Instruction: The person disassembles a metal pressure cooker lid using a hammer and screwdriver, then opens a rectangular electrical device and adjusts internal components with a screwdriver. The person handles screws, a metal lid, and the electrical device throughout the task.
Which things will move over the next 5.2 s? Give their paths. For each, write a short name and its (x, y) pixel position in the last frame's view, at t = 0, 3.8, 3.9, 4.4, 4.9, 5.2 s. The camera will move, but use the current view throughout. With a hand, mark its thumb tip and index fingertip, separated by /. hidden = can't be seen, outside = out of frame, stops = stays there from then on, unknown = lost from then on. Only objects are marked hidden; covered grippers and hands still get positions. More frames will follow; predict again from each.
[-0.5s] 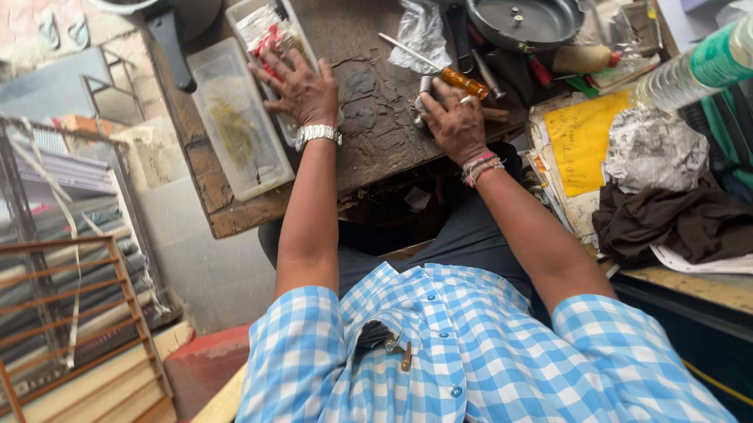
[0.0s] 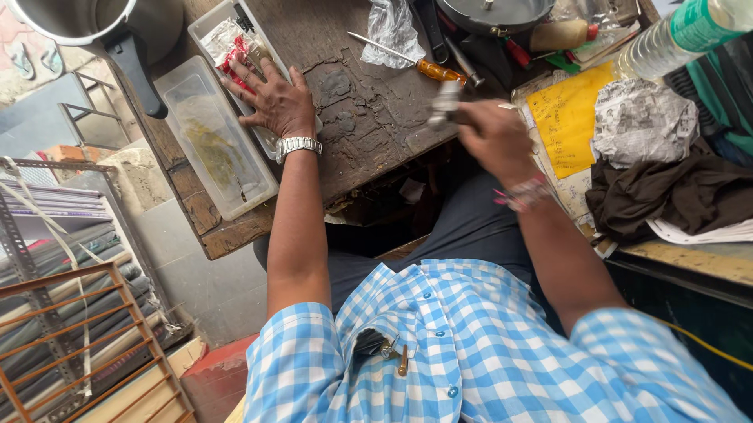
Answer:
ball-peen hammer with wooden handle: (476, 113) (567, 104) stops
black rectangular electrical device with cord: hidden outside (346, 17) (354, 66) stops
left hand: (293, 69)/(263, 58) (288, 46)/(246, 15) (289, 46)/(247, 15) (285, 44)/(252, 17) (374, 67)/(349, 24) (376, 66)/(353, 40)
right hand: (464, 126)/(462, 109) outside outside (415, 94)/(413, 81) (415, 113)/(411, 104) (414, 112)/(410, 103)

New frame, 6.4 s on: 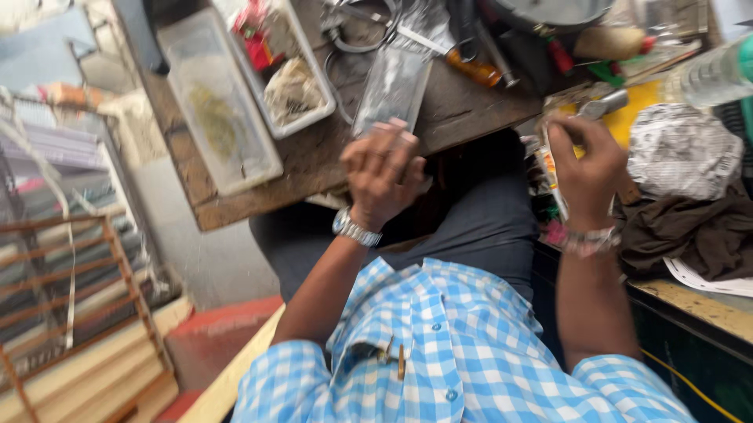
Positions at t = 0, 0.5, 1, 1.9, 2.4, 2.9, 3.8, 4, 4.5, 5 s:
black rectangular electrical device with cord: (392, 94) (371, 99) stops
green-handled screwdriver: hidden hidden hidden (592, 62) (450, 114) (411, 113) (411, 112) (408, 112) (526, 162) (545, 207)
left hand: (422, 164)/(409, 130) (403, 138)/(377, 83) (408, 134)/(374, 81) (409, 118)/(378, 52) (397, 145)/(382, 117) (359, 184)/(342, 171) (352, 185)/(322, 137) stops
right hand: (551, 135)/(552, 122) (608, 50)/(612, 25) (615, 32)/(619, 27) (588, 77)/(604, 70) (439, 114)/(445, 111) (412, 118)/(419, 107) (411, 115)/(419, 106) (410, 117)/(418, 108) (515, 162)/(521, 154) (534, 208)/(553, 194)

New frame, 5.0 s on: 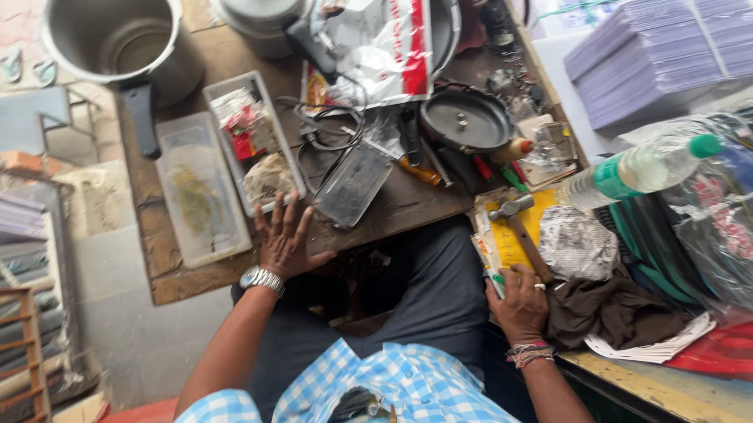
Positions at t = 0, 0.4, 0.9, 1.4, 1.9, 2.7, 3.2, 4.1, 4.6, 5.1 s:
black rectangular electrical device with cord: (352, 184) (352, 184) (352, 184) (352, 184) (352, 184) (352, 184) (365, 175) (371, 181) stops
green-handled screwdriver: (498, 281) (496, 277) (495, 273) (496, 270) (496, 275) (497, 269) (455, 232) (415, 152) stops
left hand: (332, 255)/(310, 206) (331, 255)/(308, 207) (331, 251)/(307, 200) (331, 254)/(302, 206) (336, 253)/(311, 203) (332, 245)/(312, 201) (383, 210)/(354, 145) (381, 218)/(366, 166) stops
right hand: (488, 282)/(503, 270) (489, 278)/(502, 266) (488, 276)/(500, 264) (491, 270)/(501, 258) (489, 274)/(502, 263) (485, 266)/(506, 261) (448, 228)/(452, 223) (406, 152)/(412, 132) (406, 152)/(413, 132) (395, 154)/(415, 144)

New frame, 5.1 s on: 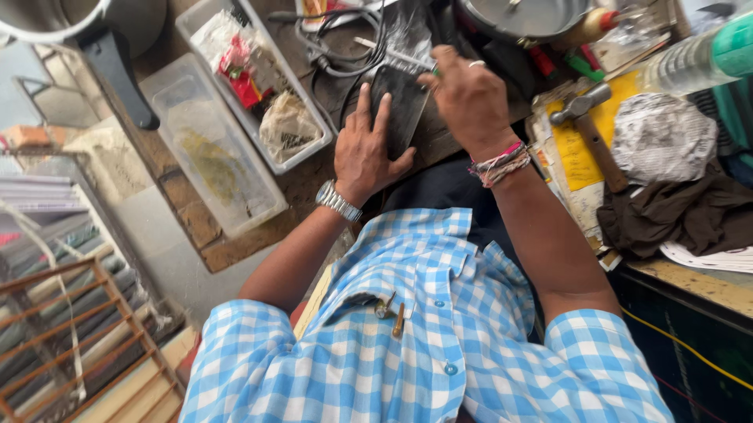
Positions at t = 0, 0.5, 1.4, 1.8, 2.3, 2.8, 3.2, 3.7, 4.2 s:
black rectangular electrical device with cord: (393, 110) (389, 117) (399, 121) stops
green-handled screwdriver: (435, 73) (422, 79) hidden hidden hidden (449, 72) (431, 73) (426, 70) hidden
left hand: (409, 154)/(384, 94) (408, 158)/(381, 97) (413, 165)/(395, 100) (414, 165)/(396, 100) (413, 165)/(397, 99) (415, 166)/(398, 107) stops
right hand: (417, 77)/(442, 58) (412, 83)/(432, 75) (430, 78)/(428, 68) (438, 91)/(449, 86) (442, 84)/(443, 77) (444, 82)/(453, 68) (416, 70)/(435, 72) (410, 67)/(431, 68) (397, 75)/(411, 60)

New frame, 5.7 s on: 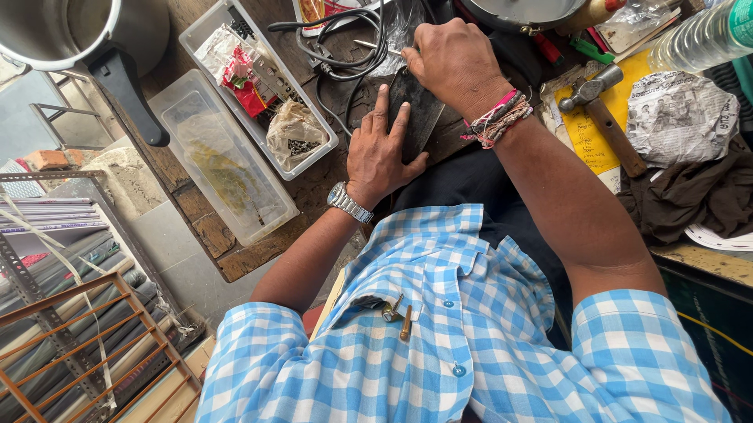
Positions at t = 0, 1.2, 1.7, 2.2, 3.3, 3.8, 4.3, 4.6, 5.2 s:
green-handled screwdriver: hidden hidden hidden hidden hidden (428, 65) (446, 99) (444, 95) (440, 95)
right hand: (403, 50)/(427, 51) (407, 51)/(427, 53) (404, 53)/(428, 54) (404, 70)/(406, 59) (396, 66)/(393, 56) (441, 59)/(442, 51) (434, 96)/(444, 91) (434, 100)/(445, 90) (439, 99)/(440, 91)

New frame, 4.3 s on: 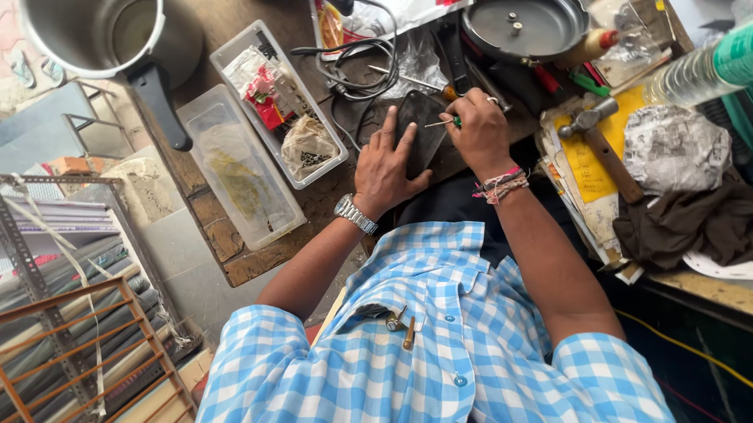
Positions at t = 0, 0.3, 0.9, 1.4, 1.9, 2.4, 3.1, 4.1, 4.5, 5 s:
green-handled screwdriver: (453, 121) (451, 118) (448, 117) (455, 114) (444, 114) (445, 120) (416, 104) (412, 99) stops
right hand: (442, 118)/(452, 113) (442, 122)/(453, 113) (447, 121)/(448, 114) (441, 120)/(457, 114) (445, 116)/(449, 109) (448, 120)/(448, 111) (410, 103)/(421, 99) (409, 101)/(415, 94) (410, 101)/(415, 94) (413, 106)/(413, 96)

